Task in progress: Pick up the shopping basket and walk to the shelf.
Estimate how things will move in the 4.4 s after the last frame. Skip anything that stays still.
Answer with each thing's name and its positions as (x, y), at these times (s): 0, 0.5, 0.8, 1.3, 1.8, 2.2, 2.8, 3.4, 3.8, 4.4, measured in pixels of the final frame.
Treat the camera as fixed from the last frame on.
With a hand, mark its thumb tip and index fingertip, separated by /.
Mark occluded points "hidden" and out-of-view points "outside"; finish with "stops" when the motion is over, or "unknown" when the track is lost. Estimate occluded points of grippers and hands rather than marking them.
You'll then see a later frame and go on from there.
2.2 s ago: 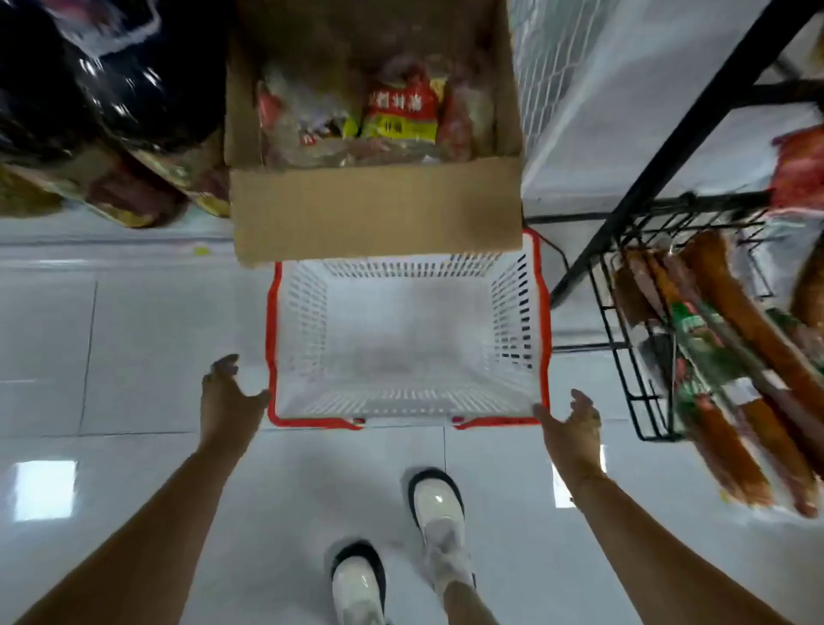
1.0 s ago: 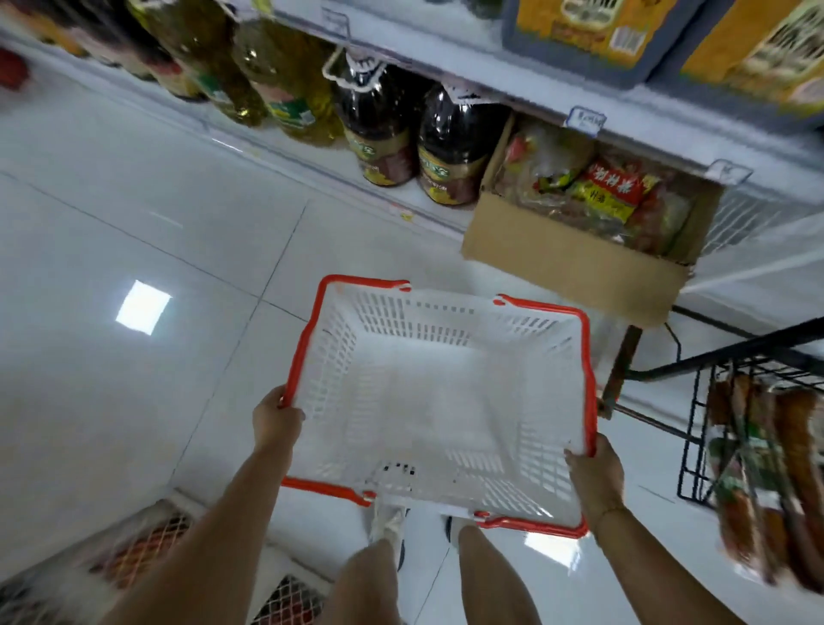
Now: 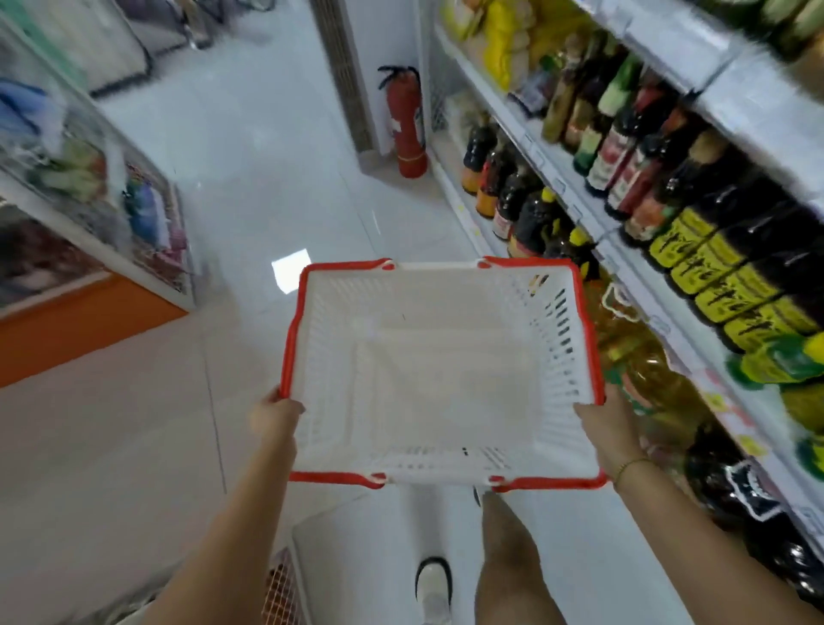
white shopping basket with red handles: (444, 374) (364, 229) (303, 177) (242, 103) (195, 58) (168, 32) (117, 0) (17, 19) outside outside
left hand: (303, 412)/(294, 383) (251, 284)/(230, 278) (202, 223)/(189, 223) (146, 128)/(133, 126) (106, 63)/(94, 64) (81, 36)/(72, 31) outside outside outside outside
right hand: (577, 406)/(580, 385) (473, 197)/(471, 190) (386, 126)/(386, 122) (301, 44)/(297, 41) outside outside outside outside outside outside

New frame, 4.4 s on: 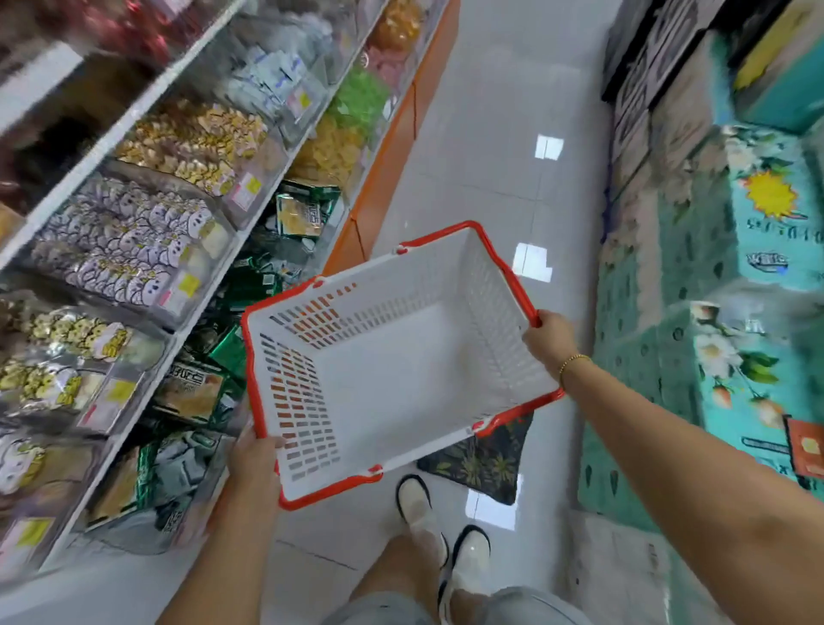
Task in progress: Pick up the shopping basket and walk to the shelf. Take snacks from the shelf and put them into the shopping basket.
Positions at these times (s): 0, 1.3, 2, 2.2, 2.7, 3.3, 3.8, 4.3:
white shopping basket with red handles: (393, 366) (381, 379) (367, 385) (357, 387) (345, 381) (332, 366) stops
left hand: (288, 446)/(277, 426) (351, 432)/(341, 439) (353, 437)/(343, 439) (345, 438)/(338, 436) (341, 444)/(331, 439) (274, 413)/(261, 409) (196, 390)/(163, 396) (192, 385)/(162, 378)
right hand: (529, 332)/(523, 327) (410, 270)/(403, 269) (392, 317)/(386, 314) (386, 316)/(381, 318) (383, 317)/(380, 314) (334, 317)/(338, 321) (249, 349)/(212, 332) (237, 352)/(194, 341)

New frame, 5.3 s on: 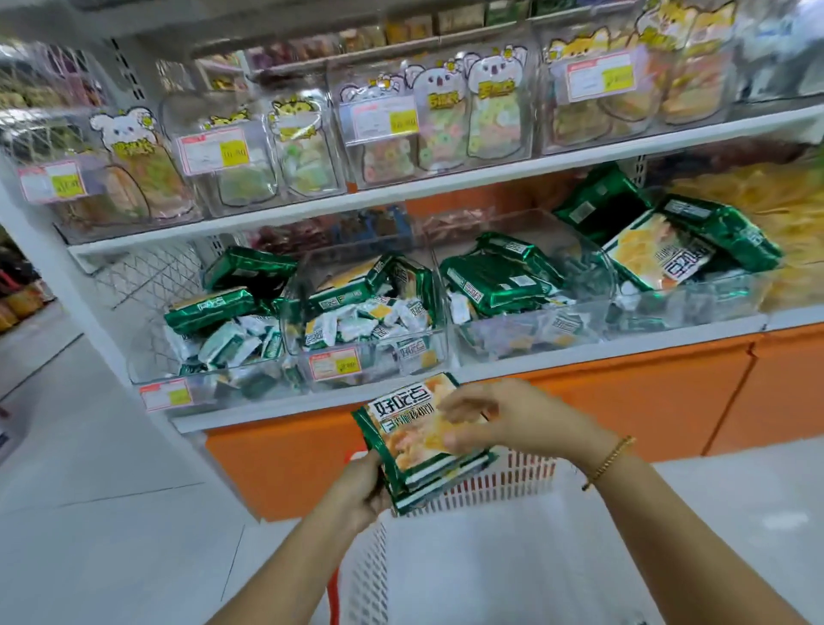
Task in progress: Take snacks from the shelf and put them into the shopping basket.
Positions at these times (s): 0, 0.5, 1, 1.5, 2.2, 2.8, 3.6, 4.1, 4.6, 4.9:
green and yellow biscuit pack: (418, 428) (446, 482) (418, 537) (414, 528) (414, 528) (414, 528) (414, 528) (414, 528) (414, 528) hidden
green and yellow biscuit pack: (440, 479) (453, 534) hidden hidden hidden hidden hidden hidden hidden hidden
green and yellow biscuit pack: (350, 283) (350, 283) (350, 283) (350, 283) (368, 278) (362, 286) (372, 370) (426, 499) (430, 537) (423, 559)
green and yellow biscuit pack: (494, 281) (494, 281) (494, 281) (494, 281) (477, 283) (489, 239) (461, 360) (434, 438) (454, 489) (424, 515)
left hand: (387, 449)/(404, 460) (382, 462)/(391, 477) (348, 476)/(347, 460) (332, 415)/(340, 440) (362, 293)/(345, 272) (370, 276)/(344, 289) (377, 386)/(384, 379) (393, 488)/(410, 482) (373, 492)/(378, 488) (346, 529)/(345, 506)
right hand: (437, 443)/(428, 403) (459, 491)/(453, 482) (425, 541)/(434, 525) (398, 476)/(415, 488) (473, 312)/(500, 259) (498, 243)/(508, 214) (491, 324)/(477, 320) (455, 433)/(446, 426) (461, 492)/(454, 491) (430, 511)/(426, 501)

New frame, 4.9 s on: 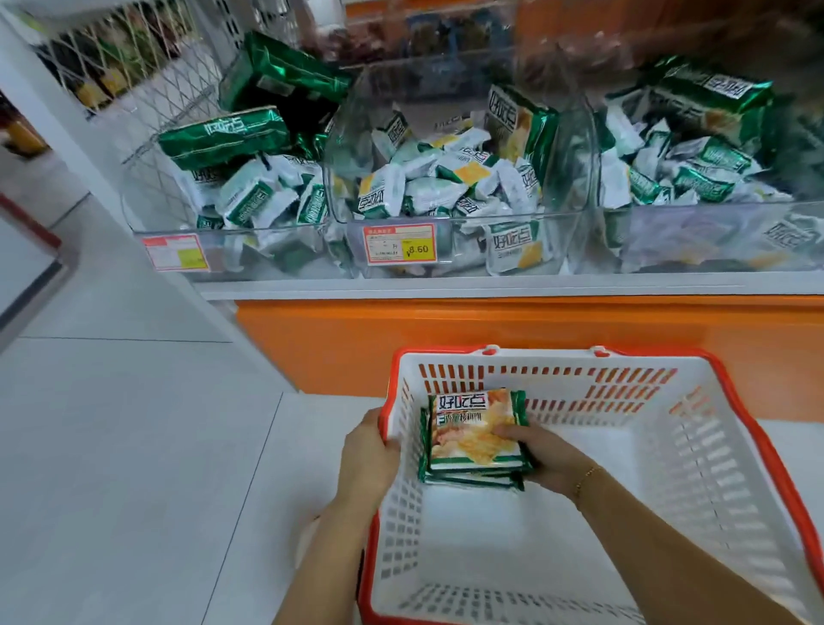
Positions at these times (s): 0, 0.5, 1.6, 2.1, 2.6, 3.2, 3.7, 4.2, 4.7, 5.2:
green and yellow biscuit pack: (475, 429) (460, 422) (457, 411) (457, 411) (457, 411) (457, 411) (457, 411) hidden hidden hidden
green and yellow biscuit pack: (521, 129) (521, 129) (521, 129) (527, 131) (511, 162) (516, 97) (460, 335) (465, 413) (468, 459) hidden
green and yellow biscuit pack: (712, 98) (712, 98) (712, 98) (757, 61) (770, 92) outside (603, 398) (521, 469) (474, 407) (449, 401)
left hand: (389, 435)/(389, 408) (399, 428)/(392, 399) (609, 146)/(583, 110) (525, 114)/(539, 68) (517, 116)/(502, 117) (496, 63)/outside (512, 318)/(498, 309) (459, 359)/(462, 403) (399, 420)/(393, 410) (406, 416)/(402, 407)
right hand: (487, 432)/(481, 417) (465, 417)/(476, 394) (727, 124)/(814, 63) outside outside outside (658, 300)/(638, 317) (540, 397)/(522, 410) (493, 373)/(488, 385) (466, 375)/(496, 369)

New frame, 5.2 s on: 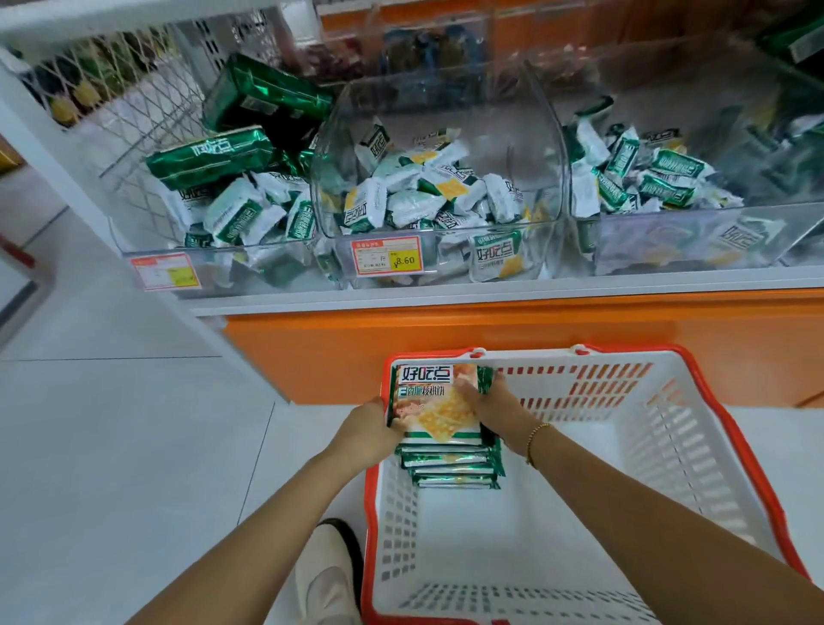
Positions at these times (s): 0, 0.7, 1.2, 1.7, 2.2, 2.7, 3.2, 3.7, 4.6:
green and yellow biscuit pack: (440, 403) (435, 385) stops
green and yellow biscuit pack: (211, 156) (211, 156) (232, 157) (237, 180) (233, 208) (366, 365) (462, 433) (491, 478) (544, 575)
green and yellow biscuit pack: (268, 95) (268, 95) (236, 92) (228, 105) (252, 142) (365, 298) (489, 370) (505, 417) (546, 523)
left hand: (400, 420)/(395, 411) (181, 100)/(183, 130) (170, 135)/(157, 169) (200, 177)/(184, 197) (209, 198)/(211, 202) (370, 367)/(385, 341) (482, 455)/(463, 405) (472, 440)/(467, 406) (383, 475)/(383, 443)
right hand: (456, 378)/(484, 370) (344, 197)/(358, 215) (253, 106)/(267, 64) (244, 126)/(247, 88) (300, 193)/(253, 129) (433, 337)/(339, 290) (582, 394)/(515, 388) (555, 432)/(526, 400) (563, 525)/(558, 522)

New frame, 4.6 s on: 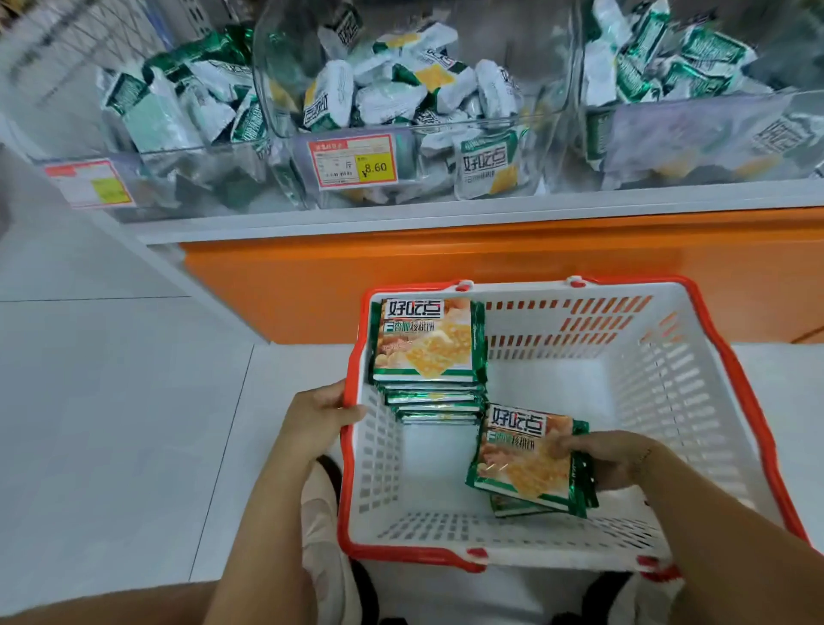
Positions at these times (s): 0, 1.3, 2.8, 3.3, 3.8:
green and yellow biscuit pack: (530, 457) (548, 448) hidden hidden hidden
green and yellow biscuit pack: (196, 54) (196, 54) (196, 54) (235, 42) outside
green and yellow biscuit pack: (263, 17) (263, 17) (263, 17) (263, 17) (245, 37)
left hand: (363, 413)/(363, 381) (443, 390)/(436, 392) (192, 33)/(189, 14) (199, 83)/(215, 26) outside
right hand: (547, 459)/(542, 457) (579, 448)/(546, 392) (368, 86)/(366, 53) (304, 31)/(312, 22) (258, 15)/(253, 4)

